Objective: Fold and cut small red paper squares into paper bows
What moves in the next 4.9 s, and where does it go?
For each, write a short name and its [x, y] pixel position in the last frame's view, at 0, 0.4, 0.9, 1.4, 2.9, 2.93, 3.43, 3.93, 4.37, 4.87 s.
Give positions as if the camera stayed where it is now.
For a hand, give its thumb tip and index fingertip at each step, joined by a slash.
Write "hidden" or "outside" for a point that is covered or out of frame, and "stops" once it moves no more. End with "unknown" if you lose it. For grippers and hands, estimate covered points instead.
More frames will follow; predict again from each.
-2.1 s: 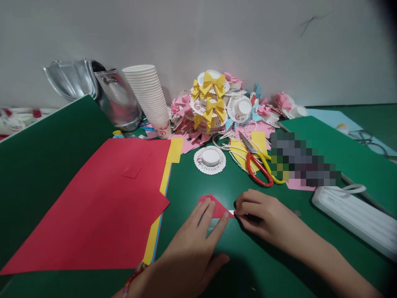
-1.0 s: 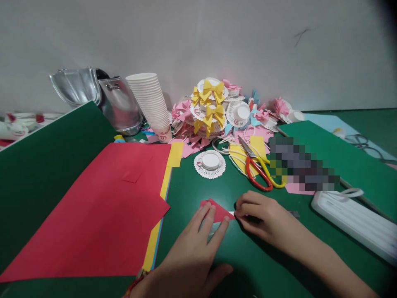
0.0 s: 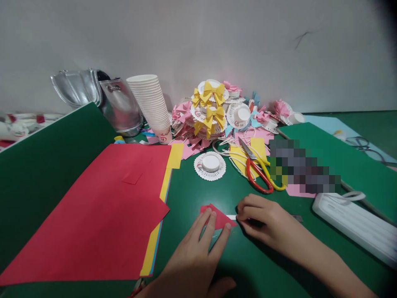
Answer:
small folded red paper: [218, 217] [218, 217] [217, 217] [216, 217] [218, 218] [218, 217] [222, 219] [224, 205] [228, 202] [228, 199]
pink craft knife: [258, 219] [255, 217] [253, 216] [250, 215] [256, 212] [257, 212] [257, 209] [252, 199] [248, 191] [244, 183]
left hand: [225, 285]/[229, 229] [225, 284]/[229, 230] [225, 285]/[229, 230] [225, 284]/[230, 229] [217, 259]/[225, 219] [214, 253]/[222, 215] [208, 212]/[222, 211] [218, 202]/[219, 204] [233, 214]/[229, 207] [226, 203]/[228, 209]
right hand: [242, 220]/[240, 230] [236, 219]/[235, 227] [235, 217]/[233, 225] [232, 215]/[232, 223] [240, 210]/[238, 217] [242, 208]/[239, 215] [241, 203]/[234, 206] [227, 199]/[230, 181] [230, 200]/[229, 198] [296, 147]/[288, 140]

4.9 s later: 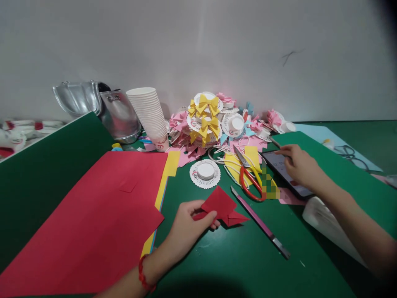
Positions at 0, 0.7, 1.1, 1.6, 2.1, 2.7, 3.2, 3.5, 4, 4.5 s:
small folded red paper: [221, 209] [221, 209] [221, 209] [220, 212] [218, 210] [218, 214] stops
left hand: [219, 212]/[221, 218] [219, 214]/[218, 217] [218, 214]/[218, 216] [221, 218]/[220, 219] [221, 213]/[218, 214] [223, 215]/[218, 213] [223, 216]/[217, 211] [223, 214]/[216, 209] [223, 212]/[217, 210] [221, 210]/[216, 206]
right hand: [287, 157]/[279, 150] [288, 185]/[308, 171] [289, 177]/[310, 177] [216, 214]/[216, 216] [225, 217]/[222, 219] [231, 221]/[223, 222] [230, 223]/[222, 223] [231, 223]/[220, 219] [229, 225]/[219, 223] [230, 224]/[218, 222]

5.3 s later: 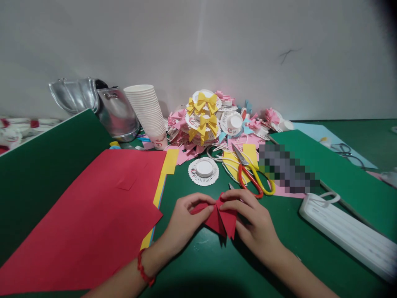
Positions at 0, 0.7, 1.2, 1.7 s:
right hand: [235, 211]/[221, 210] [318, 183]/[309, 184] [310, 177]/[301, 179] [297, 177]/[289, 178]

